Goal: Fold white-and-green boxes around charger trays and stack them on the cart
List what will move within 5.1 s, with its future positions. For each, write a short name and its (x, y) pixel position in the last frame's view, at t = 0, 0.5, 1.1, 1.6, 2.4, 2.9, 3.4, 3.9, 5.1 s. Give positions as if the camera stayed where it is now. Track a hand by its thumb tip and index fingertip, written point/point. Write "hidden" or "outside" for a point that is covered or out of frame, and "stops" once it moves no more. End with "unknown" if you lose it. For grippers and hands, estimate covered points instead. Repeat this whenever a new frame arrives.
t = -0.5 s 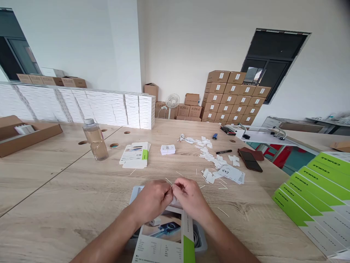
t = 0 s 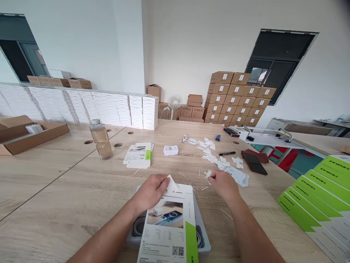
white-and-green charger box: (168, 225) (173, 226) (171, 220) (168, 219) (171, 218) (170, 219) (163, 210) (161, 204) (168, 206)
white hang tab: (172, 184) (175, 178) (173, 183) (172, 184) (178, 188) (178, 187) hidden hidden hidden
left hand: (170, 179)/(163, 191) (175, 184)/(173, 184) (170, 182)/(168, 180) (170, 180)/(170, 179) (174, 188)/(173, 178) (174, 183)/(173, 181) (159, 168)/(170, 162) (152, 172)/(185, 187) (167, 188)/(185, 191)
right hand: (211, 177)/(210, 180) (182, 178)/(178, 178) (185, 182)/(177, 180) (182, 183)/(175, 184) (183, 184)/(182, 172) (183, 182)/(183, 177) (189, 177)/(187, 169) (188, 177)/(187, 167) (191, 180)/(191, 166)

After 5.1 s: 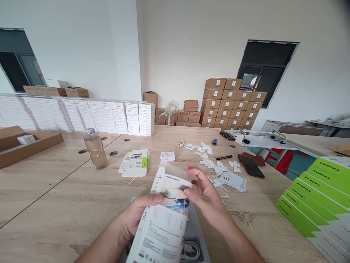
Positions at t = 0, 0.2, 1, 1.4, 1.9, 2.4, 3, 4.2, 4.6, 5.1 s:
white-and-green charger box: (163, 218) (167, 205) (167, 208) (163, 224) (164, 227) (163, 226) (156, 217) (158, 173) (153, 171) (154, 174)
white paper leaflet: (232, 180) (232, 180) (232, 180) (232, 180) (232, 180) (232, 180) (232, 180) hidden (229, 185) (198, 168)
left hand: (162, 198)/(181, 201) (164, 189)/(173, 184) (159, 177)/(158, 170) (165, 188)/(167, 185) (168, 195)/(170, 191) (168, 193)/(168, 177) (158, 178)/(159, 174) (142, 170)/(142, 166) (137, 170)/(138, 167) (139, 171)/(141, 171)
right hand: (187, 189)/(187, 174) (187, 182)/(177, 185) (183, 191)/(182, 169) (186, 183)/(183, 178) (189, 181)/(189, 187) (182, 191)/(186, 197) (184, 189)/(174, 181) (219, 179)/(219, 176) (230, 180)/(230, 183) (209, 166)/(209, 165)

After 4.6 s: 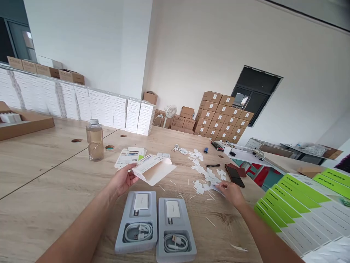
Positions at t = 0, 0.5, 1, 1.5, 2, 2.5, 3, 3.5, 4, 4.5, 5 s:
white-and-green charger box: (152, 168) (153, 171) (153, 173) (148, 161) (172, 178) (172, 167) (178, 200) (169, 206) (165, 211) (165, 217) (165, 219)
plastic tray with charger and cable: (175, 228) (175, 228) (175, 228) (176, 224) (196, 176) hidden hidden hidden hidden hidden hidden
white paper leaflet: (217, 188) (195, 170) hidden hidden hidden hidden hidden hidden hidden hidden hidden
white hang tab: hidden hidden hidden hidden hidden (153, 176) (178, 237) (163, 242) hidden hidden hidden
left hand: (138, 165)/(138, 163) (139, 167)/(140, 167) (137, 168)/(139, 168) (136, 167)/(136, 163) (160, 184)/(161, 176) (167, 181)/(165, 168) (171, 184)/(165, 167) (166, 178)/(165, 173) (169, 182)/(170, 179) (170, 190)/(173, 182) (170, 190)/(173, 179)
right hand: (218, 184)/(217, 188) (204, 170)/(204, 169) (183, 184)/(178, 176) (187, 231)/(173, 197) (202, 179)/(207, 168) (193, 177)/(203, 164) (192, 181)/(191, 167) (189, 181)/(182, 179) (186, 185)/(183, 184) (183, 190)/(182, 194) (183, 190)/(182, 196)

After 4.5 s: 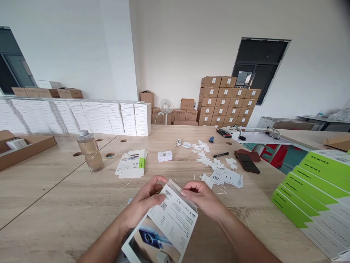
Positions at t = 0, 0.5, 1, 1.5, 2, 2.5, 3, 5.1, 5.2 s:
white-and-green charger box: (163, 227) (163, 229) (160, 222) (158, 223) (158, 222) (158, 222) (161, 219) outside outside
left hand: (165, 195)/(168, 184) (166, 195)/(170, 181) (161, 186)/(165, 178) (158, 184)/(161, 176) (158, 185)/(161, 176) (156, 187)/(160, 176) (155, 185)/(156, 174) (163, 200)/(167, 196) (162, 201)/(167, 197)
right hand: (182, 192)/(182, 196) (181, 192)/(182, 199) (185, 185)/(180, 188) (187, 185)/(178, 183) (188, 185)/(179, 181) (187, 187)/(179, 184) (187, 192)/(178, 178) (336, 171)/(335, 142) (277, 174)/(271, 151)

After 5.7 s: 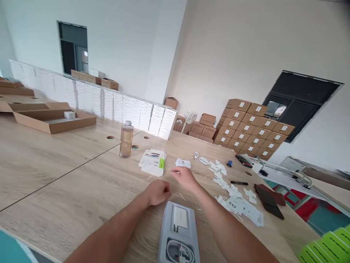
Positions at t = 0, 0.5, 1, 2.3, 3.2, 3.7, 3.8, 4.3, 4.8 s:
white-and-green charger box: (153, 161) (154, 163) (171, 212) (180, 235) (172, 231) (182, 244) (184, 245) (179, 245) (177, 250)
white hang tab: hidden hidden hidden hidden (224, 203) (206, 198) (201, 198) (200, 203) (197, 207)
left hand: (170, 194)/(169, 196) (149, 158)/(152, 160) (176, 189)/(182, 181) (202, 212)/(203, 204) (193, 194)/(190, 183) (200, 200)/(198, 208) (201, 199)/(196, 211) (197, 201)/(196, 209) (200, 207)/(200, 215)
right hand: (172, 173)/(169, 171) (163, 168)/(161, 165) (206, 200)/(202, 185) (216, 199)/(209, 210) (225, 208)/(223, 198) (208, 202)/(208, 191) (202, 204)/(202, 194) (207, 203)/(199, 196) (202, 206)/(197, 210)

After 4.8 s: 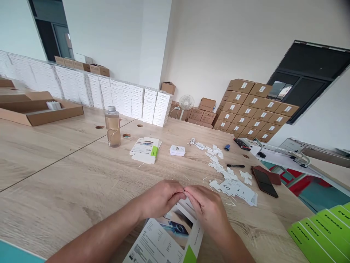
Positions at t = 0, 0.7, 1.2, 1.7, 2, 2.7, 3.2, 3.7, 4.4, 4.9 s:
white-and-green charger box: (166, 235) (168, 228) (170, 228) (173, 223) (172, 221) (177, 220) (178, 221) (176, 220) (174, 207) (174, 209)
white hang tab: (184, 194) (184, 187) (186, 187) (183, 187) (182, 187) (188, 193) (189, 193) (187, 192) hidden hidden
left hand: (186, 195)/(187, 203) (180, 185)/(171, 194) (181, 187)/(179, 193) (178, 184)/(180, 181) (178, 180)/(180, 181) (185, 193)/(184, 184) (186, 191)/(184, 186) (185, 187)/(183, 185) (168, 165)/(197, 187) (168, 173)/(195, 192)
right hand: (190, 193)/(185, 198) (220, 194)/(212, 195) (195, 186)/(191, 184) (196, 193)/(189, 191) (196, 195)/(186, 191) (197, 195)/(197, 180) (197, 193)/(196, 179) (195, 189)/(195, 183) (211, 180)/(210, 176) (196, 190)/(197, 178)

